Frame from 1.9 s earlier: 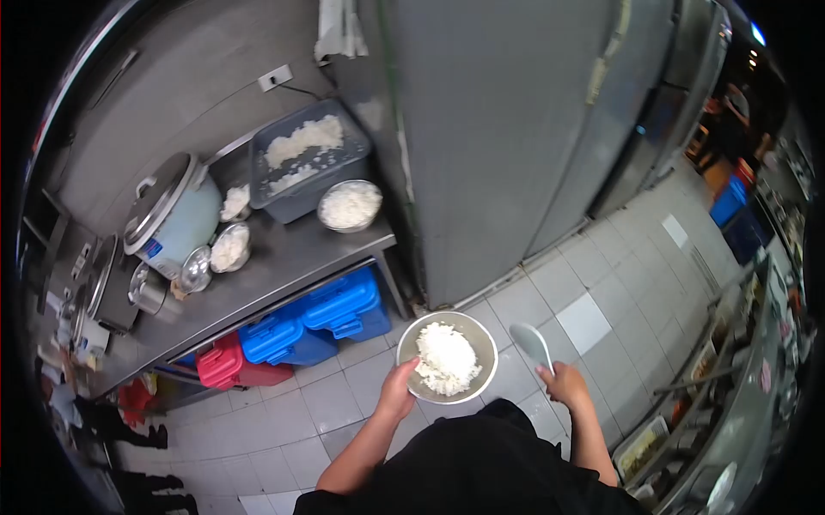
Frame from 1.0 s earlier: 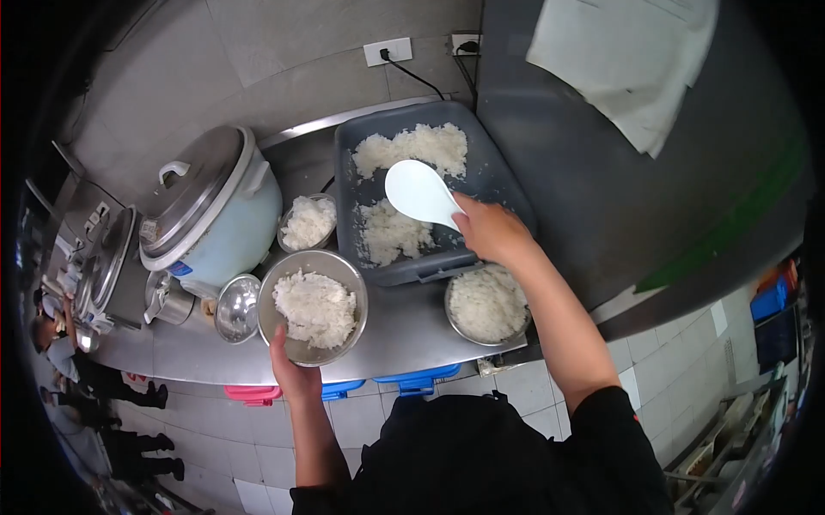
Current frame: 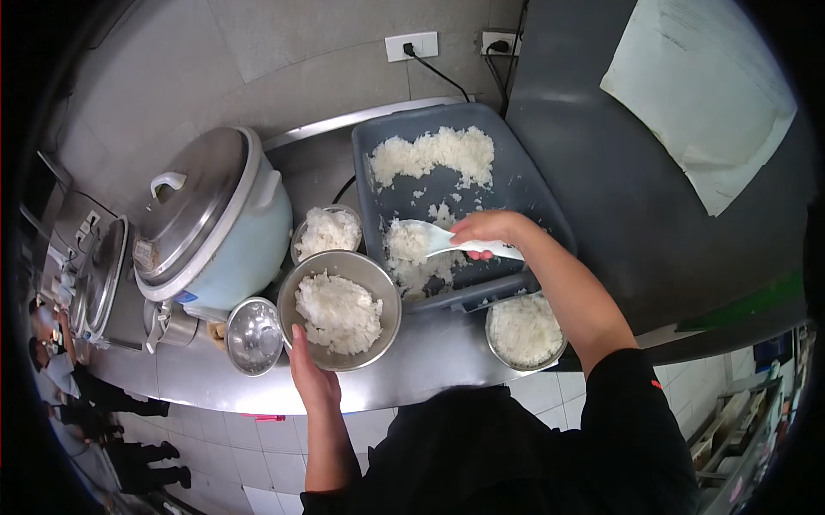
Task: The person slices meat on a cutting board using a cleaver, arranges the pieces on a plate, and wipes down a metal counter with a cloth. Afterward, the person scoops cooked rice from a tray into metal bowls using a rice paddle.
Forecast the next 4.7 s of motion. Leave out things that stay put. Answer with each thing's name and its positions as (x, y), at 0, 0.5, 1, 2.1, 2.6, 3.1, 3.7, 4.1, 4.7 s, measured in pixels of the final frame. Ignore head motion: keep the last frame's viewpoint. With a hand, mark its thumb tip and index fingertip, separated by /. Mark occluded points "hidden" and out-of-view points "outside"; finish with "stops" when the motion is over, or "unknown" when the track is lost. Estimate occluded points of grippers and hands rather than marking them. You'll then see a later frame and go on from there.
white rice paddle: (445, 241) (443, 190) (462, 240) (525, 205) (525, 202) (496, 181) (442, 249) (451, 266) (485, 185)
dull metal bowl of rice: (339, 310) (410, 219) (431, 214) (438, 361) (442, 354) stops
shiny steel bowl: (255, 336) (255, 336) (255, 336) (255, 336) (252, 334) (308, 209) (402, 146) (389, 143) (423, 184)
left hand: (291, 326)/(305, 311) (359, 211)/(374, 211) (384, 209)/(396, 206) (392, 359)/(397, 353) (249, 362)/(258, 362) (294, 255)/(291, 247) (385, 168)/(382, 158) (380, 168)/(372, 157) (397, 170)/(392, 165)
right hand: (453, 237)/(448, 239) (477, 218)/(464, 187) (510, 262)/(490, 227) (531, 227)/(522, 219) (534, 226)/(525, 216) (511, 204)/(501, 194) (474, 246)/(460, 246) (466, 266)/(462, 263) (493, 187)/(486, 183)

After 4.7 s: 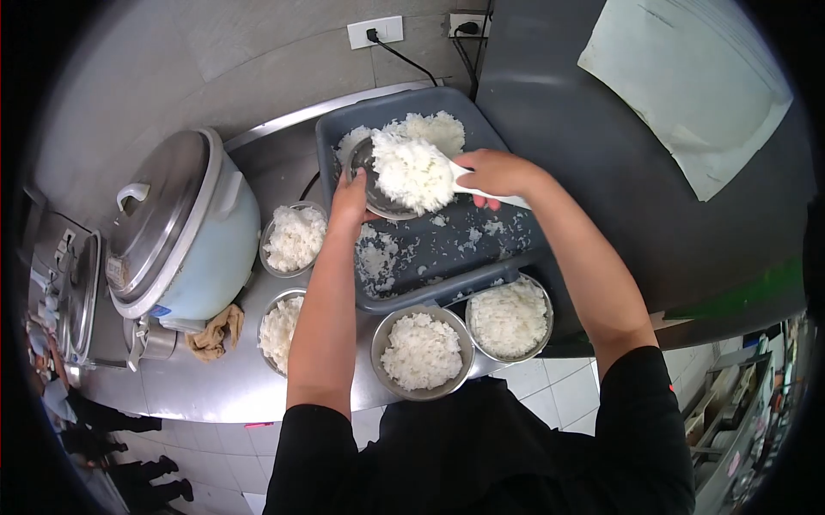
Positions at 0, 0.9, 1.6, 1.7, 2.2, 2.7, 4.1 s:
white rice paddle: (454, 178) (423, 163) (424, 228) (443, 172) (438, 116) (431, 189) (450, 170)
shiny steel bowl: (391, 178) (349, 146) (355, 147) (353, 148) (353, 148) (353, 147) (377, 176)
left hand: (362, 166)/(357, 161) (319, 158)/(313, 151) (322, 158)/(315, 151) (319, 159)/(315, 152) (321, 157)/(316, 151) (322, 157)/(318, 152) (353, 175)/(346, 163)
right hand: (462, 179)/(455, 175) (440, 163)/(436, 155) (448, 218)/(439, 216) (466, 181)/(460, 176) (455, 117)/(457, 115) (453, 192)/(453, 187) (446, 180)/(462, 186)

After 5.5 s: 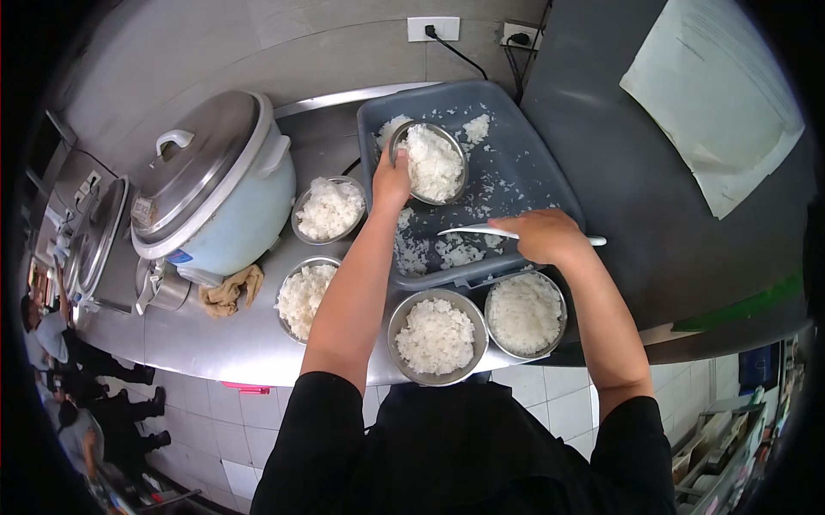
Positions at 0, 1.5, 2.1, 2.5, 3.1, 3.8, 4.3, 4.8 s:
white rice paddle: (487, 230) (462, 243) stops
shiny steel bowl: (428, 162) (582, 474) outside outside hidden hidden hidden hidden
left hand: (401, 148)/(392, 135) (590, 430)/(586, 424) (543, 438)/(537, 432) (638, 449)/(634, 443) (636, 486)/(634, 481) (644, 514)/(644, 508) (639, 501)/(639, 495) (638, 504)/(637, 498)
right hand: (534, 239)/(498, 221) (580, 497)/(579, 492) outside outside unknown

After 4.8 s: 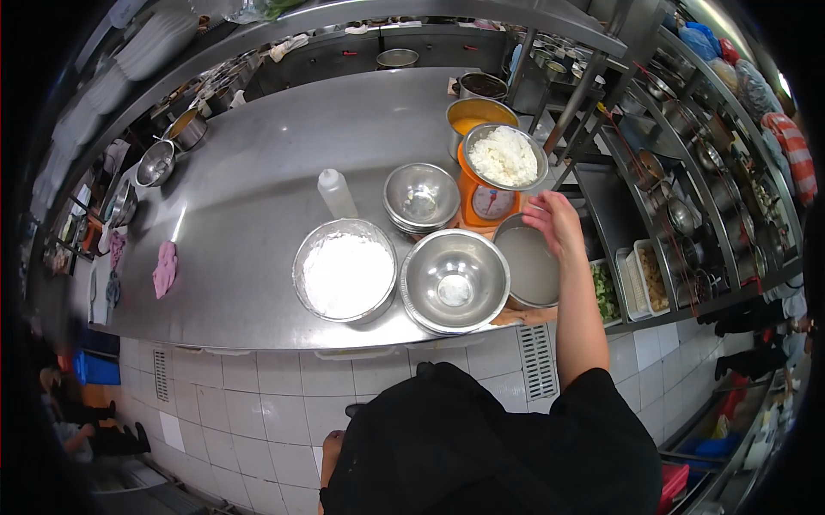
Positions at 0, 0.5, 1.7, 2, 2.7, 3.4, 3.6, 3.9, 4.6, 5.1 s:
shiny steel bowl: (505, 157) (505, 158) (503, 471) outside outside hidden hidden hidden hidden hidden
left hand: (345, 427)/(344, 431) (348, 430)/(346, 433) (492, 438)/(502, 436) (572, 511)/(568, 507) outside unknown
right hand: (546, 187)/(539, 191) (531, 175)/(529, 178) (516, 498)/(512, 497) outside outside unknown

